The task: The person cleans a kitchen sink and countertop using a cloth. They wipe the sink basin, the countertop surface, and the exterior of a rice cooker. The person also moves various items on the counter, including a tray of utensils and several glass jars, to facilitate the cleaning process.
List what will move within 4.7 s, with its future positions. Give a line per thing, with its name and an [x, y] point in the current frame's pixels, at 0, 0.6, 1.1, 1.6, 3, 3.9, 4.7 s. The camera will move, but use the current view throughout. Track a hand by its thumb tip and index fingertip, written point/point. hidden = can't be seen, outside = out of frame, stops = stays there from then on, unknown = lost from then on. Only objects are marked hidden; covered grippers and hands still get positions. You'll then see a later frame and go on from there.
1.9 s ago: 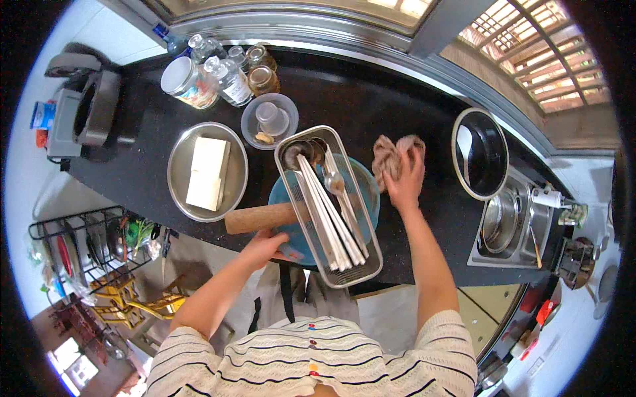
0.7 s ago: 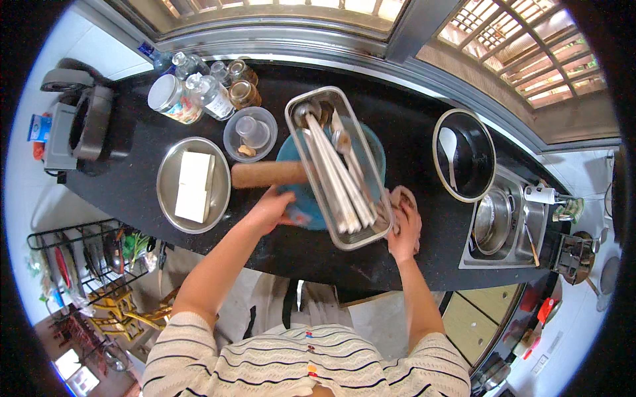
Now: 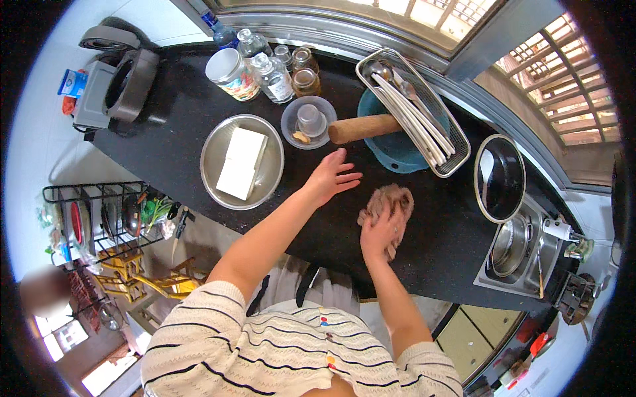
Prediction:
beige cleaning cloth: [387, 211] [360, 164] [356, 91] [356, 205] [309, 228] stops
clear plastic bowl with cup and ginger: [309, 122] [321, 115] [313, 101] [336, 97] [336, 104] stops
round steel dish with tofu: [241, 162] [241, 162] [241, 162] [241, 162] [241, 162] [257, 162] [367, 225]
left hand: [342, 148]/[335, 149] [314, 138]/[306, 122] [298, 125]/[297, 109] [328, 118]/[328, 115] [221, 175]/[212, 157] [222, 142]/[221, 140] [325, 194]/[325, 188]
right hand: [371, 216]/[388, 199] [330, 131]/[341, 115] [337, 89]/[347, 79] [351, 210]/[347, 193] [296, 192]/[304, 179] [308, 166]/[316, 165] [419, 233]/[418, 233]

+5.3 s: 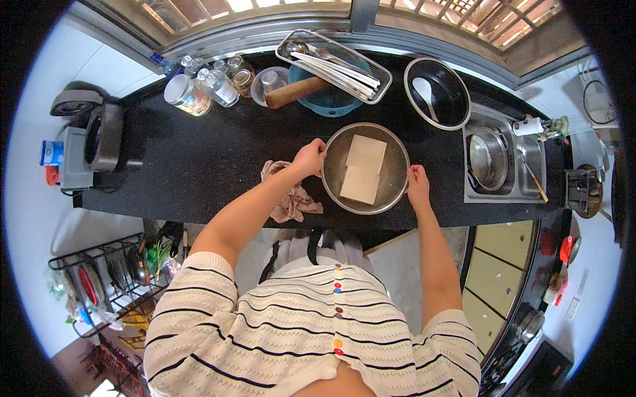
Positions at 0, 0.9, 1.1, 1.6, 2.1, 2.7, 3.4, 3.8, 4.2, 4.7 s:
beige cleaning cloth: [290, 197] [280, 186] [250, 171] [260, 165] [203, 162] [174, 133] [172, 171] [198, 155] [286, 189] [194, 139]
left hand: [327, 153]/[326, 152] [235, 172]/[242, 165] [188, 164]/[192, 155] [251, 151]/[231, 132] [176, 167]/[171, 150] [165, 139]/[162, 124] [157, 190]/[157, 176] [189, 165]/[191, 152] [274, 198]/[281, 181] [182, 153]/[187, 138]
right hand: [410, 168]/[410, 169] [306, 203]/[313, 185] [309, 203]/[315, 189] [275, 167]/[296, 152] [219, 172]/[228, 156] [167, 138]/[172, 122] [159, 187]/[159, 169] [199, 161]/[203, 144] [291, 200]/[303, 191] [188, 146]/[192, 128]

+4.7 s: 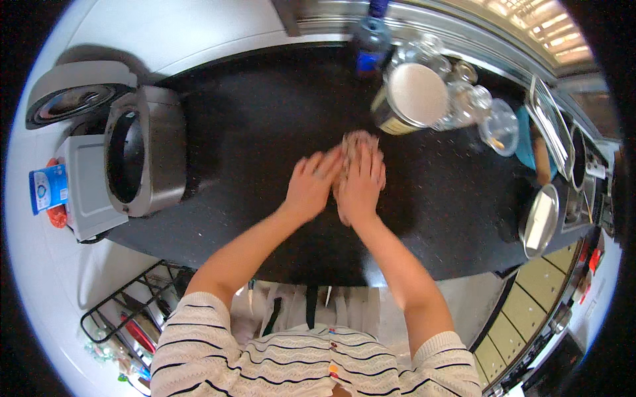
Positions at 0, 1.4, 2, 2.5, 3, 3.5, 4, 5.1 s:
beige cleaning cloth: [356, 164] [215, 234] [151, 210] [174, 223] [317, 219] [431, 214] [405, 96] [432, 62]
canister with white lid: [409, 99] [409, 99] [409, 99] [409, 99] [409, 99] [409, 99] [394, 112] [248, 61]
left hand: [326, 182]/[341, 161] [201, 254]/[187, 242] [148, 219]/[137, 218] [177, 236]/[164, 233] [307, 231]/[299, 216] [403, 228]/[421, 200] [417, 125]/[382, 74] [323, 98]/[270, 64]
right hand: [344, 174]/[356, 147] [231, 246]/[217, 226] [160, 222]/[143, 209] [184, 235]/[170, 225] [328, 244]/[320, 223] [421, 220]/[449, 198] [407, 117]/[409, 90] [422, 69]/[438, 39]

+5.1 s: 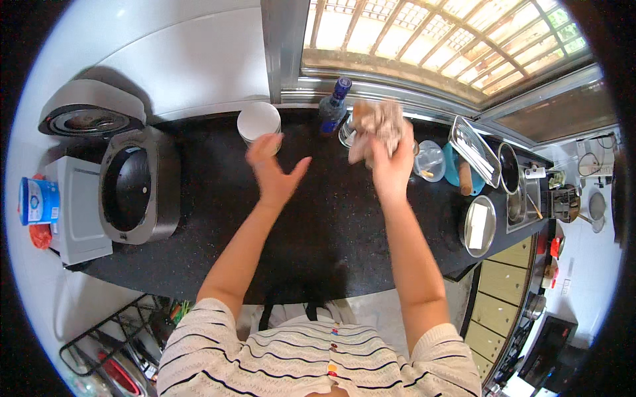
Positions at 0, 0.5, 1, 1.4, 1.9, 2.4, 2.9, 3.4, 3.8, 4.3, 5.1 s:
beige cleaning cloth: [377, 127] [340, 91] [322, 125] [312, 129] [341, 221] [348, 190] [346, 139] [335, 187] [371, 236] [380, 169] [344, 145]
blue glass bottle: [333, 109] [326, 113] [290, 138] [275, 137] stops
clear glass bottle with label: [350, 131] [350, 131] [350, 131] [350, 131] [350, 131] [362, 120] [319, 116] stops
clear glass bottle with label: [392, 150] [392, 150] [392, 150] [392, 150] [392, 150] [392, 150] [392, 150] [392, 150] [392, 150] [363, 165] [320, 145]
left hand: [302, 151]/[270, 125] [330, 110]/[326, 96] [296, 142]/[280, 134] [282, 139]/[263, 133] [342, 163]/[331, 140] [367, 136]/[355, 105] [326, 131]/[309, 100] [329, 128]/[298, 98] [393, 175]/[381, 133] [366, 181]/[362, 147] [330, 159]/[306, 129]
right hand: [371, 132]/[382, 112] [336, 98]/[345, 81] [318, 134]/[324, 119] [303, 139]/[302, 130] [337, 236]/[331, 222] [338, 206]/[339, 190] [334, 145]/[342, 131] [325, 199]/[321, 185] [368, 242]/[370, 233] [374, 182]/[384, 165] [338, 158]/[338, 144]

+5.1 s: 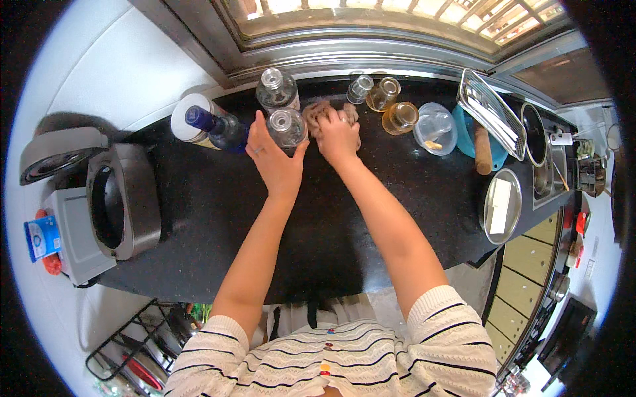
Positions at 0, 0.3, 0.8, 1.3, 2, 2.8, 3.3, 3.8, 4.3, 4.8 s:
beige cleaning cloth: [329, 120] [349, 186] [408, 108] [379, 94] [394, 100] [401, 91] [362, 136] [367, 215] [369, 220] [369, 220]
clear glass bottle with label: [285, 129] [287, 131] [287, 131] [287, 131] [287, 131] [287, 131] [287, 131] [306, 130] [313, 125] [315, 111]
small clear glass jar: [360, 88] [360, 88] [364, 86] [353, 98] [347, 102] [336, 92] stops
narrow amber glass jar: [384, 93] [384, 93] [384, 93] [367, 101] [358, 92] stops
wide amber glass jar: [399, 118] [399, 118] [399, 118] [399, 118] [399, 118] [399, 118] [399, 118] [399, 118] [399, 118] [389, 102]
left hand: [304, 143]/[260, 114] [329, 161]/[294, 137] [367, 101]/[367, 76] [346, 111]/[347, 88] [351, 116]/[329, 86] [349, 122]/[319, 92] [315, 163]/[270, 145] [325, 145]/[284, 126] [330, 141]/[290, 120] [331, 130]/[292, 112]
right hand: [323, 136]/[321, 120] [338, 203]/[334, 185] [407, 120]/[417, 101] [371, 101]/[377, 84] [383, 109]/[393, 90] [397, 99]/[404, 79] [342, 142]/[350, 123] [352, 236]/[351, 217] [340, 107]/[343, 79] [380, 109]/[399, 89]

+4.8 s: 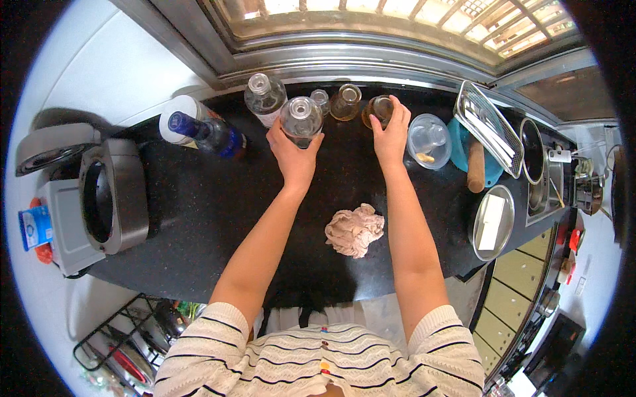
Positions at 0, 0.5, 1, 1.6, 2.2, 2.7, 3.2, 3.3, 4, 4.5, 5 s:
blue glass bottle: [212, 136] [212, 136] [212, 136] [210, 134] [244, 118] [241, 105] [249, 88] [253, 87] [270, 84] stops
clear glass bottle with label: [265, 99] [265, 99] [265, 99] [268, 104] [289, 101] [293, 103] [291, 115] [291, 117] [301, 127] [290, 124] [287, 123]
clear glass bottle with label: [301, 119] [310, 115] [299, 138] [299, 138] [299, 138] [299, 138] [299, 138] [299, 138] [299, 138] [325, 127] [326, 117]
wide amber glass jar: [379, 112] [355, 130] [347, 144] stops
left hand: [319, 137]/[280, 118] [330, 130]/[287, 110] [297, 173]/[253, 154] [253, 140]/[212, 132] [281, 132]/[244, 116] [279, 120]/[241, 103] [276, 111]/[248, 91] [277, 112]/[251, 90] [284, 148]/[270, 102] [305, 148]/[269, 109] [294, 148]/[256, 118]
right hand: [372, 118]/[392, 98] [346, 139]/[368, 109] [334, 141]/[367, 109] [271, 91]/[269, 73] [287, 87]/[287, 69] [299, 93]/[292, 75] [295, 111]/[287, 93] [296, 115]/[287, 96] [346, 139]/[360, 98] [334, 143]/[344, 105] [354, 151]/[369, 126]

